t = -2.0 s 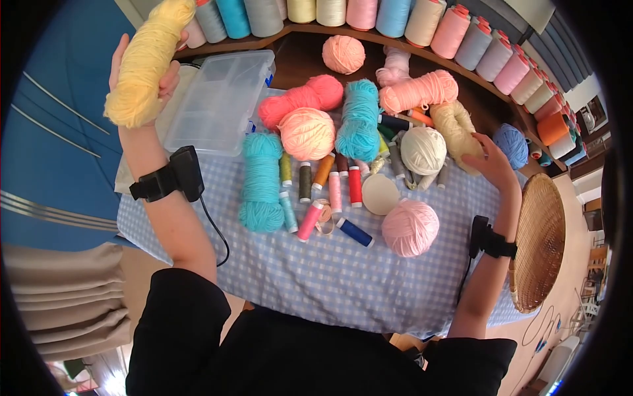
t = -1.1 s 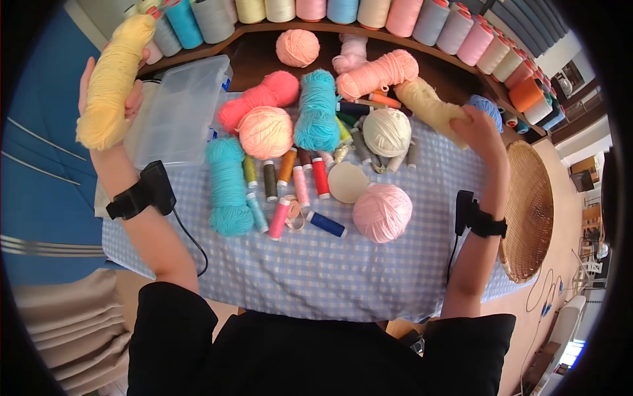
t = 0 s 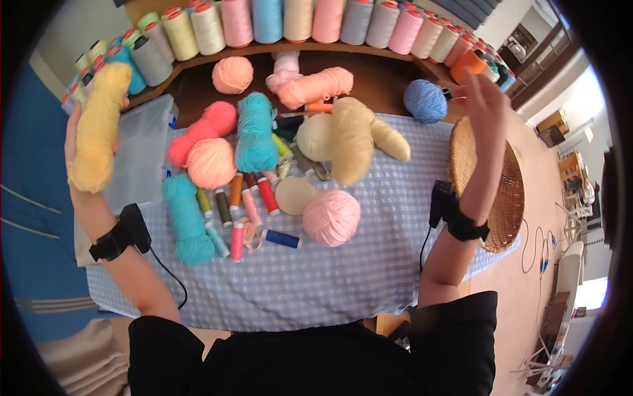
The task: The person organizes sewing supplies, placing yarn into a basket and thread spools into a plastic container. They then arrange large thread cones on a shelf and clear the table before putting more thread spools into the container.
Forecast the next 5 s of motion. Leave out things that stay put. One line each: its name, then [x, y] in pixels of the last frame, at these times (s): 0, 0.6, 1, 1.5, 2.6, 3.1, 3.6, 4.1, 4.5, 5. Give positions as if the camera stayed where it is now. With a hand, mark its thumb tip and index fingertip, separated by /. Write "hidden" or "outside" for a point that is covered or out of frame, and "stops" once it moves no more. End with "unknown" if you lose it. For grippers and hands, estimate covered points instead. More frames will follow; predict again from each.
yellow yarn skein: [99, 127] [156, 128] [316, 169] [488, 192] stops
blue yarn ball: [425, 101] [422, 96] [503, 141] [506, 184] stops
pink thread cone: hidden hidden [471, 98] [471, 98] hidden hidden [442, 98] [429, 97] [462, 65] [457, 55]
left hand: [80, 100]/[117, 88] [143, 93]/[167, 71] [388, 151]/[377, 125] [464, 216]/[446, 184] [195, 234]/[231, 191] [186, 241]/[217, 199] [179, 252]/[213, 208] [189, 288]/[225, 241] [191, 289]/[229, 239] [210, 263]/[247, 215]
right hand: [469, 69]/[458, 80] [406, 99]/[428, 78] [488, 120]/[499, 123] [506, 128]/[509, 134] [426, 79]/[440, 82] [433, 86]/[447, 88] [434, 91]/[448, 96] [432, 78]/[450, 94] [458, 51]/[478, 58] [448, 57]/[463, 64]

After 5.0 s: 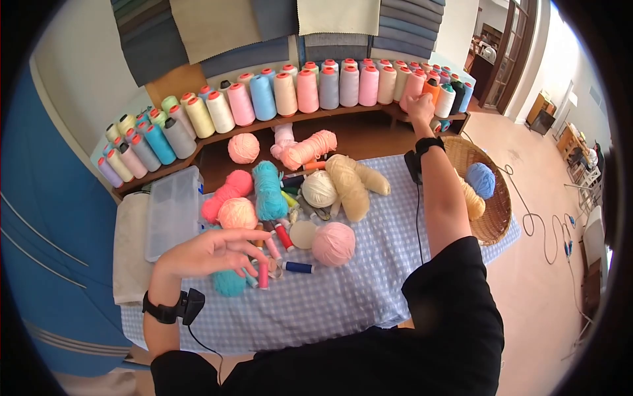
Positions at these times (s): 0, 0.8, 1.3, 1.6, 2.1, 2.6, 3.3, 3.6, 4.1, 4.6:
long beige yarn skein: [350, 184] [350, 184] [350, 184] [350, 184] [350, 184] [350, 184] [350, 184] [350, 184] [350, 184] [355, 201]
wicker basket: [477, 190] [466, 189] [476, 159] [444, 178] stops
teal yarn skein: [226, 269] [226, 269] [226, 269] [226, 269] [226, 269] [221, 262] [281, 275] [451, 159] stops
light pink yarn ball: [333, 244] [333, 244] [333, 244] [333, 244] [333, 244] [333, 244] [394, 196] [422, 166] stops
left hand: [248, 262]/[269, 235] [259, 266]/[280, 241] [277, 275]/[297, 252] [273, 281]/[296, 257] [229, 218]/[234, 209] [230, 265]/[209, 229] [290, 284]/[300, 228] [396, 171]/[392, 150] [258, 213]/[246, 190] [281, 205]/[263, 208]
right hand: [406, 95]/[421, 96] [497, 166]/[507, 167] [501, 166]/[495, 162] [488, 167]/[482, 168] [497, 204]/[499, 204] [510, 165]/[510, 165] [391, 214]/[393, 190] [484, 135]/[482, 134] [335, 209]/[331, 179] [330, 197]/[328, 166]

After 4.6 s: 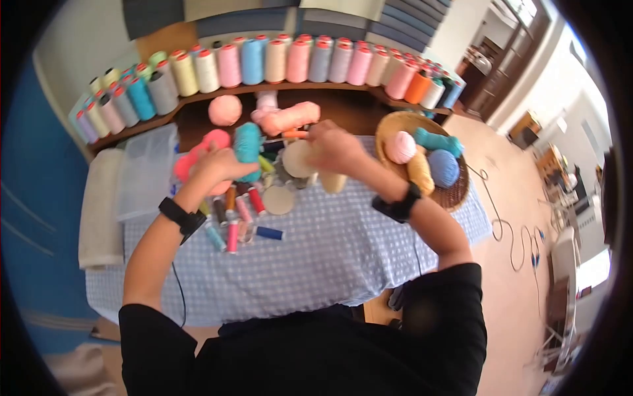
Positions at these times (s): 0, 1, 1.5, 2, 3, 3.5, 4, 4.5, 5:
long beige yarn skein: [333, 170] [422, 156] [396, 154] [410, 151] [368, 148] [416, 149] [411, 163] stops
teal yarn skein: [247, 150] [416, 83] [431, 139] [438, 153] stops
large peach yarn ball: [216, 178] [387, 129] [417, 165] stops
cream white yarn ball: [300, 158] [426, 120] [448, 192] stops
peach yarn skein: [291, 118] [291, 118] [291, 118] [291, 118] [289, 90] [383, 93] [441, 114] [443, 127] [378, 121]
pale pink yarn skein: [265, 105] [265, 105] [265, 105] [265, 105] [283, 112] [383, 116] [456, 133] [444, 127] [433, 121]
left hand: [258, 168]/[238, 170] [421, 87]/[413, 109] [375, 162]/[365, 135] [410, 156]/[404, 145] [287, 94]/[282, 102] [379, 100]/[374, 105] [438, 126]/[422, 122] [438, 139]/[424, 102] [360, 158]/[353, 142]
right hand: [308, 163]/[309, 133] [437, 116]/[452, 103] [429, 149]/[439, 135] [437, 158]/[441, 149] [370, 148]/[366, 134] [433, 131]/[426, 120] [459, 136]/[457, 127] [470, 122]/[466, 117] [430, 136]/[418, 113]

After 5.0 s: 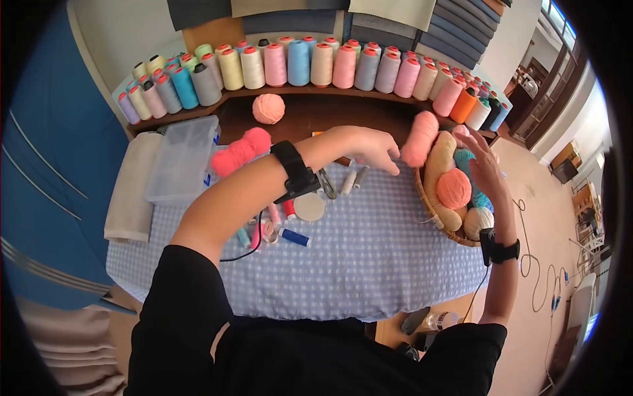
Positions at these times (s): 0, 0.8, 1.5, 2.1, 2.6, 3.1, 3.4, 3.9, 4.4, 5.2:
peach yarn skein: [419, 139] [332, 117] [504, 197] [507, 190] [504, 196] stops
coral pink yarn skein: [240, 151] [243, 151] [455, 173] [474, 219] [462, 220] stops
small peach yarn ball: [268, 108] [268, 108] [268, 108] [268, 108] [268, 108] [271, 113] [433, 123] [451, 139] [466, 154] [466, 154]
left hand: [396, 176]/[392, 158] [247, 167]/[243, 137] [450, 190]/[448, 147] [455, 228]/[478, 209] [402, 173]/[410, 146] [288, 114]/[271, 90] [436, 128]/[432, 90] [389, 133]/[384, 101] [204, 192]/[179, 165] [193, 197]/[181, 176]
right hand: [472, 161]/[462, 135] [318, 120]/[326, 110] [503, 190]/[508, 177] [505, 189]/[512, 178] [502, 184]/[511, 178] [511, 166]/[521, 154] [501, 147]/[507, 137] [455, 161]/[459, 140] [293, 181]/[297, 165] [285, 160]/[290, 157]

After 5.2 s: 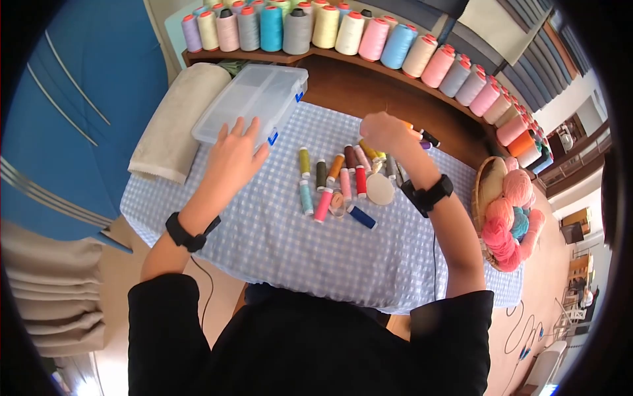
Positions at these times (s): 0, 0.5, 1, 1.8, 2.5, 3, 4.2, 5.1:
clear plastic compartment box: [251, 105] [292, 108] [308, 107] [308, 109] [296, 107] [285, 116] [284, 126] [284, 119]
left hand: [263, 147]/[254, 119] [263, 148]/[266, 125] [264, 145]/[272, 128] [288, 154]/[299, 124] [282, 136]/[269, 115] [244, 126]/[227, 109] [222, 55]/[224, 57] [219, 56]/[218, 58]
right hand: [366, 136]/[369, 134] [388, 162]/[387, 162] [380, 164]/[382, 165] [536, 189]/[540, 187] [350, 127]/[358, 123] [344, 97]/[350, 95] [389, 176]/[384, 164] [409, 157]/[407, 148]

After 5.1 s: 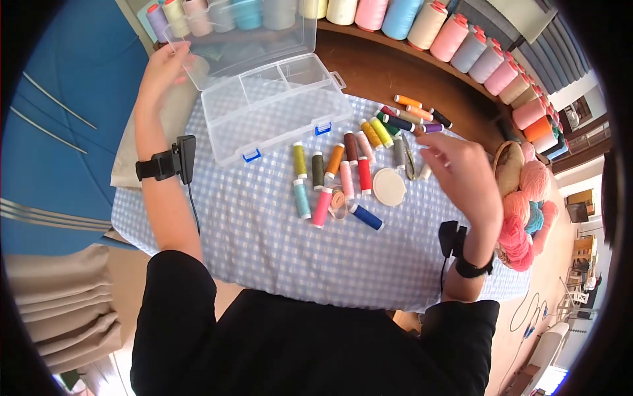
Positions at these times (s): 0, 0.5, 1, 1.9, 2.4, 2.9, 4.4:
clear plastic compartment box: [274, 104] [273, 104] [271, 110] stops
red thread spool: [364, 174] hidden hidden [311, 68] [311, 71] stops
dark brown thread spool: [350, 148] [349, 139] [356, 147] [303, 72] [313, 77] [301, 80] [301, 80]
light blue thread spool: [302, 199] [302, 199] [302, 199] [302, 199] [302, 199] [302, 199] [292, 81]
right hand: [425, 155]/[422, 143] [346, 151]/[355, 140] [356, 152]/[353, 134] [299, 75]/[303, 58] [311, 85]/[310, 72] [310, 181]/[304, 177] [295, 80]/[298, 74]

